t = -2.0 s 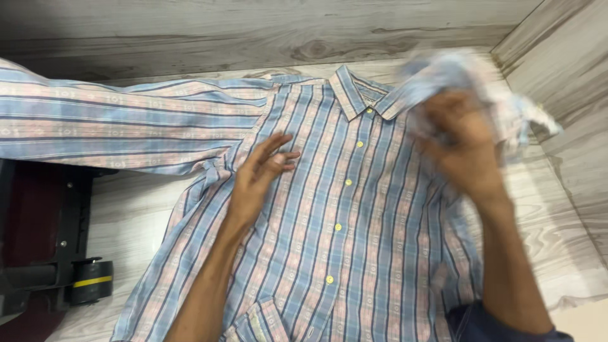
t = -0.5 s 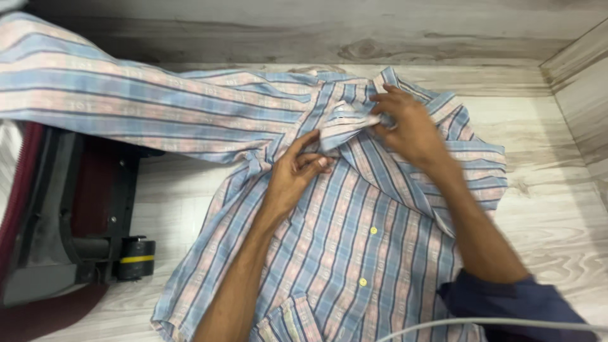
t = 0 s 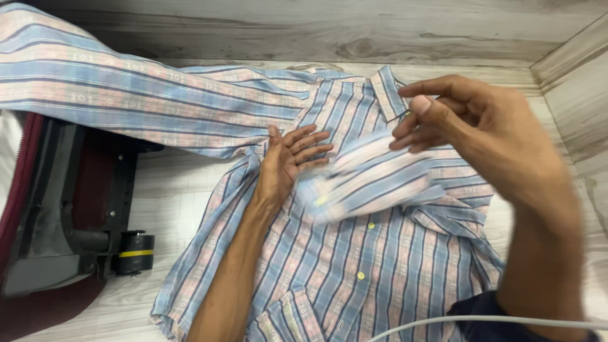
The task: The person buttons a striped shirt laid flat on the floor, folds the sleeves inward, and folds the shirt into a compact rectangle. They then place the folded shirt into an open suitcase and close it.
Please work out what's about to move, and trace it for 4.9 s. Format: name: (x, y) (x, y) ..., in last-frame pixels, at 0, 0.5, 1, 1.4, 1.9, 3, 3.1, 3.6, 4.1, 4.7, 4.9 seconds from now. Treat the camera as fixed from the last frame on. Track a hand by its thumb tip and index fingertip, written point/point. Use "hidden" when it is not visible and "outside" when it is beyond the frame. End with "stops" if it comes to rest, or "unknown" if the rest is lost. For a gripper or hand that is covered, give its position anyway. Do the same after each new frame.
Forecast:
blue and pink striped shirt: (363, 219) (359, 231) (358, 232) stops
left hand: (270, 129)/(314, 127) (317, 201)/(317, 172) (315, 181)/(317, 160) (312, 177)/(311, 166) (322, 189)/(323, 178) (329, 203)/(328, 193) (327, 201)/(330, 191) (321, 193)/(320, 184) (328, 199)/(329, 189) (326, 214)/(328, 201) (324, 209)/(326, 200)
right hand: (427, 106)/(414, 98) (373, 197)/(368, 184) (314, 228)/(317, 209) (343, 200)/(335, 191) (333, 195)/(339, 180) (334, 202)/(337, 190) (335, 202)/(338, 190) (327, 217)/(329, 206) (333, 210)/(333, 201) (332, 214)/(337, 200) (330, 217)/(333, 199)

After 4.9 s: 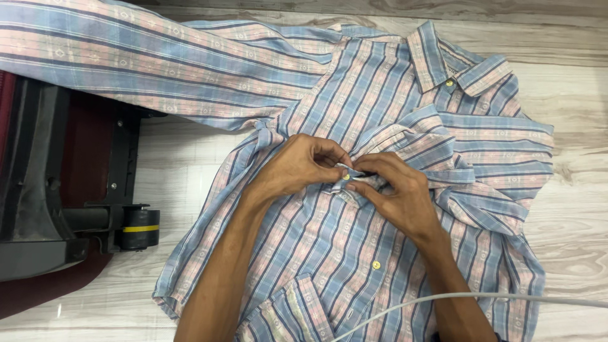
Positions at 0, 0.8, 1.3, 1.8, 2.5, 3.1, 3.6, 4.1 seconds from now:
left hand: (344, 176)/(348, 166) (346, 170)/(350, 158) (318, 176)/(333, 184) (340, 165)/(341, 153) (325, 151)/(331, 133) (337, 155)/(341, 139) (358, 158)/(369, 140) (298, 151)/(277, 107)
right hand: (350, 186)/(355, 166) (355, 172)/(360, 162) (368, 162)/(361, 163) (407, 146)/(402, 134) (397, 172)/(404, 167) (389, 183)/(382, 169) (394, 184)/(405, 154) outside

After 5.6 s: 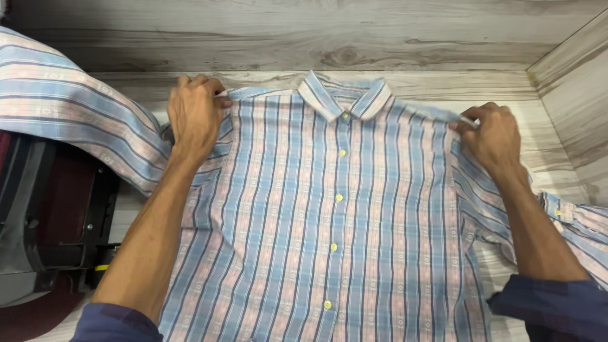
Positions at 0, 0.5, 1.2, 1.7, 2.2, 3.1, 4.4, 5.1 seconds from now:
blue and pink striped shirt: (334, 237) (481, 127) (420, 147) (353, 196) (328, 206) (336, 204) (310, 163) (308, 168)
left hand: (227, 98)/(219, 91) (295, 29)/(293, 28) (234, 14)/(237, 5) (221, 116)/(204, 86) (247, 241)/(224, 203) (222, 327)/(252, 300) (193, 212)/(192, 205) (190, 211)/(192, 207)
right hand: (451, 127)/(463, 120) (575, 150)/(582, 146) (427, 289)/(420, 269) (363, 265)/(351, 245) (456, 273)/(474, 244) (450, 309)/(445, 293) (372, 275)/(379, 260) outside

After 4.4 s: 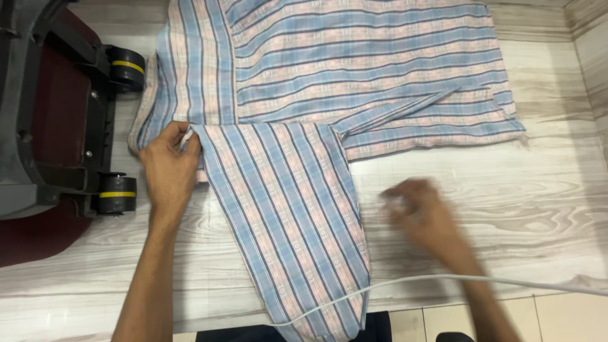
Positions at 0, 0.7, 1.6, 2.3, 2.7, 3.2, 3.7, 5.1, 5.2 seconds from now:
blue and pink striped shirt: (328, 85) (326, 89) (323, 85) (328, 77) (328, 79) (326, 77) (343, 111) (341, 162) (342, 168)
left hand: (197, 133)/(195, 126) (194, 132)/(195, 128) (321, 150)/(336, 128) (266, 89)/(277, 92) (245, 121)/(260, 133) (218, 142)/(222, 170) (264, 159)/(241, 118) (203, 146)/(213, 134) (195, 154)/(208, 135)
right hand: (387, 209)/(393, 195) (452, 287)/(454, 277) (433, 12)/(398, 7) (512, 95)/(504, 93) (478, 112)/(489, 88) (488, 85)/(502, 64) (463, 161)/(478, 131) (532, 161)/(530, 142) (536, 156)/(534, 136)

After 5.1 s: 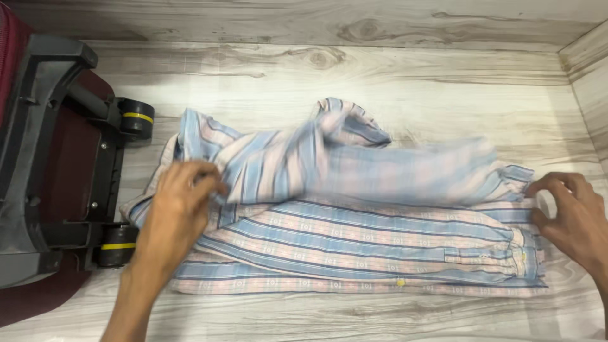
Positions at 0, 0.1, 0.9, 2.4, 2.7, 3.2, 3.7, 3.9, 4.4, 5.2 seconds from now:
blue and pink striped shirt: (347, 209) (347, 216) (329, 199) (365, 174) (356, 168) (349, 171) (346, 165) (344, 163) (341, 203) (327, 192)
left hand: (212, 196)/(222, 185) (204, 203)/(217, 185) (180, 92)/(159, 59) unknown
right hand: (539, 208)/(535, 189) (542, 204)/(538, 185) outside (502, 107)/(518, 87) (477, 105)/(490, 95) (482, 101)/(495, 92) (468, 82)/(483, 71) (486, 76)/(501, 66) (521, 179)/(500, 160) (346, 75)/(336, 41)

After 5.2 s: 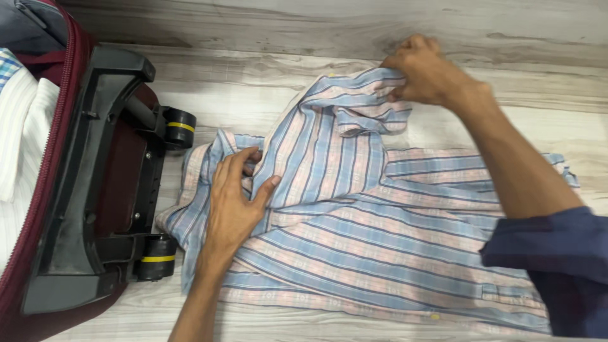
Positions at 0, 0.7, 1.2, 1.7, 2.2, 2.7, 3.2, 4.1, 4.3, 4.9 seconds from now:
blue and pink striped shirt: (371, 223) (391, 240) (396, 237) (397, 237) (396, 229) (393, 230) (385, 222) (369, 219) (370, 214) (367, 210)
left hand: (278, 179)/(255, 149) (259, 180)/(270, 170) (282, 246)/(291, 239) (279, 190)/(284, 187) (299, 162)/(289, 161) (303, 153)/(296, 147) (420, 229)/(411, 176) (528, 295)/(547, 265) (529, 264)/(528, 241) (524, 279)/(530, 258)
right hand: (392, 100)/(385, 66) outside outside/(592, 303) outside (570, 212)/(594, 179) (595, 221)/(595, 197) (551, 205)/(558, 176) outside/(558, 321) (564, 324)/(537, 288) outside/(547, 229)

